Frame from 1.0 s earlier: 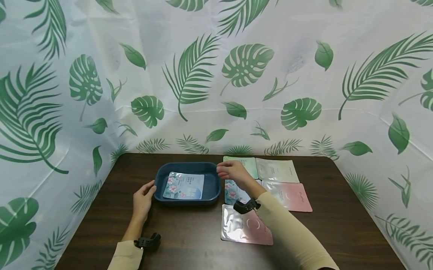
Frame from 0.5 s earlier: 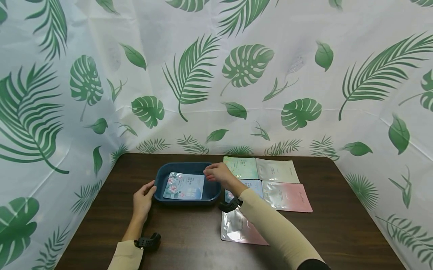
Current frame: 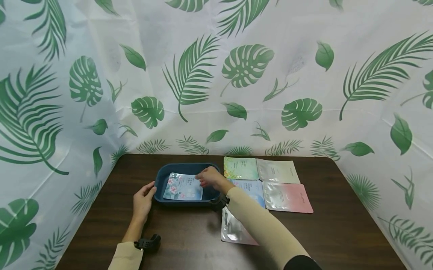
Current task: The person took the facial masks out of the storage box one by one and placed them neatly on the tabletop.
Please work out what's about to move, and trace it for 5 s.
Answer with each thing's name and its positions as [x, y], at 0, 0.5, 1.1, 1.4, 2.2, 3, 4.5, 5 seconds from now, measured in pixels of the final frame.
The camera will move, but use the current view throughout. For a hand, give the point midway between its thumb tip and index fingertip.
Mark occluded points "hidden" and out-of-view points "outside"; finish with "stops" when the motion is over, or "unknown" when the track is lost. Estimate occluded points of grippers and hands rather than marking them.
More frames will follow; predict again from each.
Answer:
blue floral facial mask packet: [184, 187] [184, 187] [180, 187] [179, 187] [178, 186] [181, 182] [216, 179] [249, 190]
right hand: [205, 177] [206, 183] [204, 180] [201, 182] [201, 181] [203, 175] [241, 174] [273, 186]

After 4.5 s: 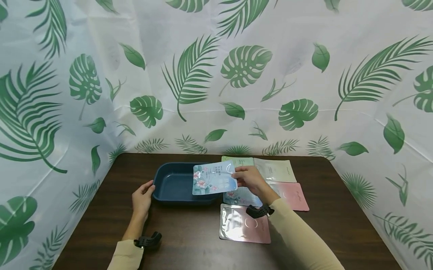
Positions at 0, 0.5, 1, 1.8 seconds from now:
blue floral facial mask packet: [214, 178] [247, 188] [272, 204] [291, 224]
right hand: [240, 173] [271, 184] [294, 201] [315, 220]

